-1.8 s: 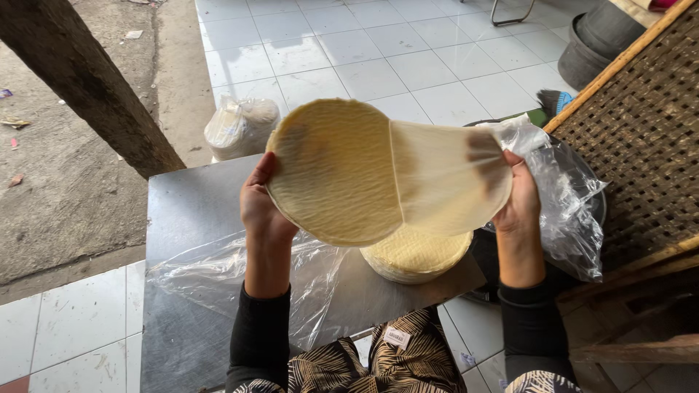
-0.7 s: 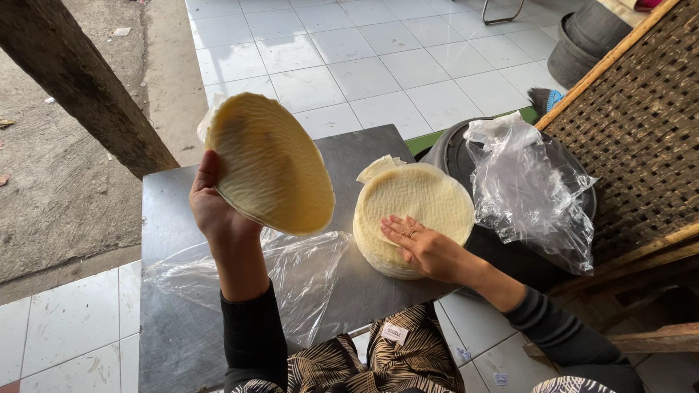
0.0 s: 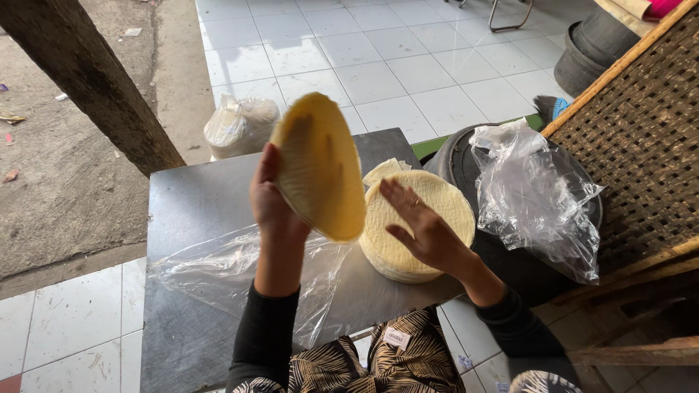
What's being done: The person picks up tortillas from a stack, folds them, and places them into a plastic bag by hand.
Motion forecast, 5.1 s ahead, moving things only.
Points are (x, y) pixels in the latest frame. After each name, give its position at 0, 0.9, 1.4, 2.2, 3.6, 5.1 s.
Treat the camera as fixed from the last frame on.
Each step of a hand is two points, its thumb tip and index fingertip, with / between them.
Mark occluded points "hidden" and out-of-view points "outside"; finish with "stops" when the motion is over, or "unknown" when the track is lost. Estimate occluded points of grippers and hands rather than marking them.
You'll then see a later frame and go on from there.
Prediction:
thin bunch of yellow tortillas: (319, 166) (329, 137) (331, 146) (341, 148) (329, 145) (332, 138)
left hand: (267, 151)/(288, 132) (324, 158)/(327, 119) (314, 162)/(320, 118) (342, 170)/(327, 120) (301, 161)/(314, 124) (286, 158)/(313, 136)
right hand: (385, 229)/(383, 186) (339, 164)/(340, 150) (339, 162)/(337, 154) (352, 158)/(345, 156) (339, 145)/(340, 143) (378, 118)/(375, 127)

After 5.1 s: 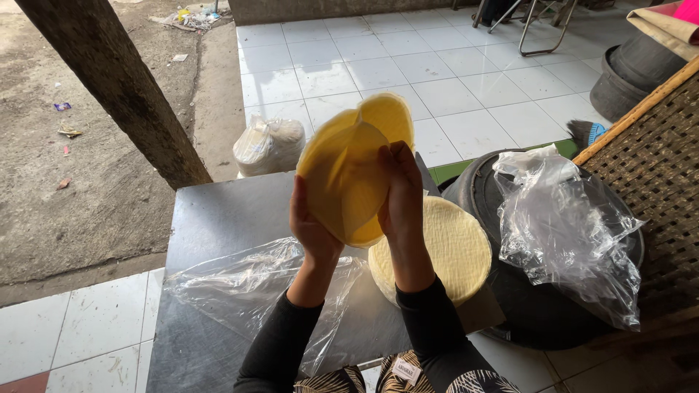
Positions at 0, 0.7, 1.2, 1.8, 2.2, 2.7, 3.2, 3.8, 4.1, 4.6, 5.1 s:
thin bunch of yellow tortillas: (341, 166) (322, 173) (337, 191) (291, 170) (300, 170) (298, 171) (297, 170) (296, 171) (297, 171) (301, 174) (382, 189)
single thin round tortilla: (367, 180) (348, 168) (407, 196) (526, 168) (435, 240) (433, 239) (439, 233) (428, 243) (428, 245) (429, 248) (446, 254)
left hand: (296, 184)/(323, 164) (296, 167)/(317, 159) (287, 169)/(314, 166) (231, 160)/(256, 147) (234, 163)/(260, 147) (236, 165)/(262, 148) (233, 166)/(259, 149) (232, 167)/(258, 149) (233, 167)/(257, 149) (240, 169)/(265, 153) (342, 183)/(371, 172)
right hand: (387, 148)/(384, 157) (367, 155)/(348, 147) (446, 175)/(434, 164) (565, 142)/(549, 133) (423, 262)/(411, 246) (423, 267)/(412, 247) (424, 269)/(419, 250) (415, 282)/(400, 264) (423, 293)/(408, 271) (450, 292)/(433, 277) (410, 233)/(414, 199)

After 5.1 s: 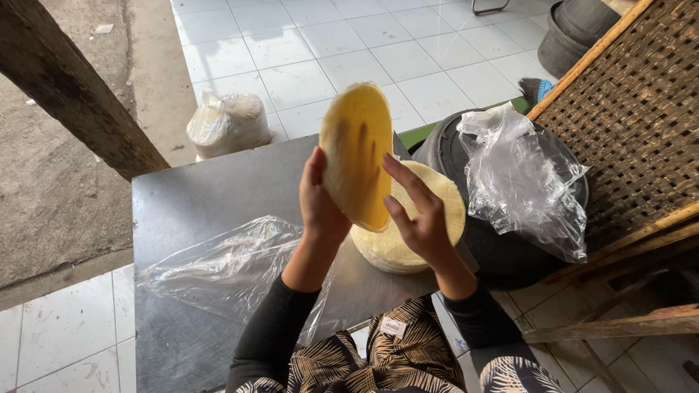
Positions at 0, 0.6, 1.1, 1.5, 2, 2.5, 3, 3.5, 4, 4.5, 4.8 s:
thin bunch of yellow tortillas: (357, 156) (369, 140) (362, 167) (295, 139) (271, 138) (277, 144) (359, 159) (368, 153) (379, 153) (385, 165) (396, 152)
single thin round tortilla: hidden hidden (429, 173) (478, 166) (409, 206) (406, 209) (435, 231) stops
left hand: (316, 152)/(344, 139) (375, 184)/(385, 146) (315, 154)/(334, 152) (234, 149)/(248, 140) (217, 147)/(228, 134) (229, 148)/(239, 136) (338, 171)/(362, 162) (366, 182)/(368, 142) (377, 186)/(373, 143) (362, 180)/(383, 166) (394, 190)/(405, 155)
right hand: (388, 197)/(390, 162) (388, 177)/(384, 154) (464, 157)/(445, 147) (536, 142)/(513, 125) (409, 244)/(390, 222) (396, 261)/(379, 231) (368, 181)/(370, 174) (375, 184)/(382, 175) (388, 182)/(386, 177) (399, 178)/(390, 178) (399, 192)/(405, 161)

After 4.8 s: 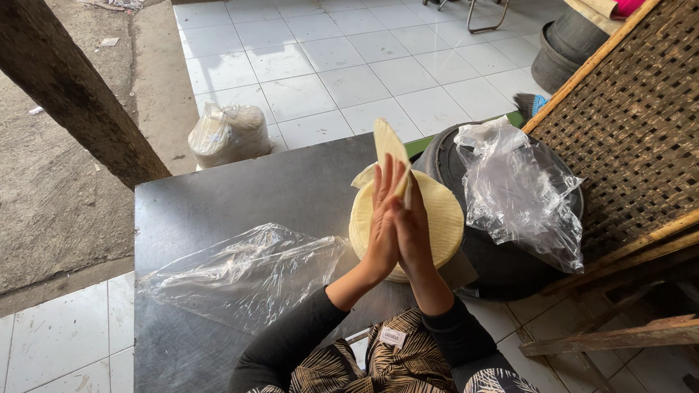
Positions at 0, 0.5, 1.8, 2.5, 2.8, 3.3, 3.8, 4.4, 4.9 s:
thin bunch of yellow tortillas: (393, 162) (378, 180) (281, 159) (302, 173) (305, 175) (327, 170) (418, 185) (413, 187) (414, 190)
single thin round tortilla: hidden (413, 185) (406, 207) (404, 227) (402, 229) (372, 216) stops
left hand: (391, 197)/(402, 164) (349, 178)/(374, 170) (239, 150)/(255, 133) (263, 165)/(279, 152) (266, 167)/(284, 155) (291, 162)/(311, 150) (406, 204)/(425, 177) (423, 213)/(432, 180) (437, 223)/(440, 185)
right hand: (396, 200)/(402, 170) (444, 187)/(422, 169) (394, 234)/(382, 215) (388, 277)/(371, 251) (424, 267)/(404, 244) (434, 266)/(412, 242) (414, 214)/(416, 200) (437, 217)/(428, 209) (432, 222)/(431, 209)

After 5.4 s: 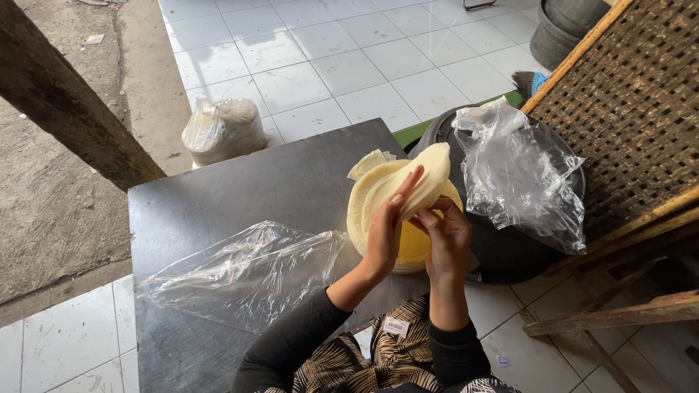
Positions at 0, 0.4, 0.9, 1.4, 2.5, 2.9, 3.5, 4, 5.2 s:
thin bunch of yellow tortillas: (417, 191) (420, 196) (419, 201) (417, 178) (332, 172) (248, 155) (276, 162) (296, 169) (391, 181)
single thin round tortilla: hidden hidden hidden hidden (465, 201) (507, 119) (398, 209) (405, 225) (405, 225)
left hand: (397, 198)/(418, 170) (411, 203)/(426, 180) (393, 201)/(412, 199) (420, 209)/(426, 172) (264, 157)/(275, 150) (215, 159)/(227, 134) (227, 159)/(240, 143) (248, 158)/(260, 149) (378, 189)/(392, 159)
right hand: (424, 209)/(422, 202) (418, 209)/(417, 203) (410, 208)/(426, 181) (426, 212)/(428, 185) (534, 192)/(516, 175) (524, 122)/(503, 122) (413, 260)/(393, 238) (425, 188)/(432, 171) (396, 182)/(399, 177)

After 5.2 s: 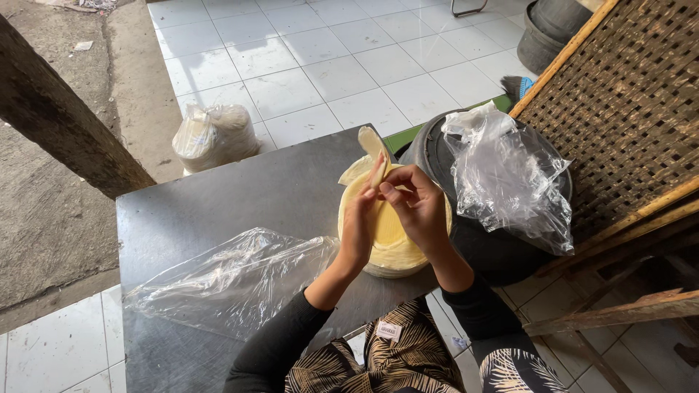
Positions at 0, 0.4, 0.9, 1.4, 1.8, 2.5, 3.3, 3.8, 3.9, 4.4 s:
thin bunch of yellow tortillas: (380, 186) (388, 186) (391, 189) (386, 186) (385, 194) (380, 195) (357, 182) (360, 174) (356, 162) (305, 171)
single thin round tortilla: hidden hidden hidden hidden hidden hidden (378, 182) (420, 174) (431, 159) (484, 179)
left hand: (367, 193)/(381, 164) (382, 199)/(389, 160) (368, 187)/(384, 174) (381, 201)/(393, 172) (383, 200)/(397, 173) (372, 193)/(348, 182) (360, 187)/(383, 179) (325, 180)/(343, 165) (313, 176)/(329, 163) (238, 172)/(248, 149)
right hand: (384, 186)/(387, 181) (399, 185)/(396, 182) (396, 191)/(391, 191) (399, 214)/(387, 183) (423, 195)/(411, 173) (425, 183)/(416, 183) (384, 197)/(376, 199) (457, 179)/(442, 161) (477, 178)/(464, 164) (548, 170)/(533, 152)

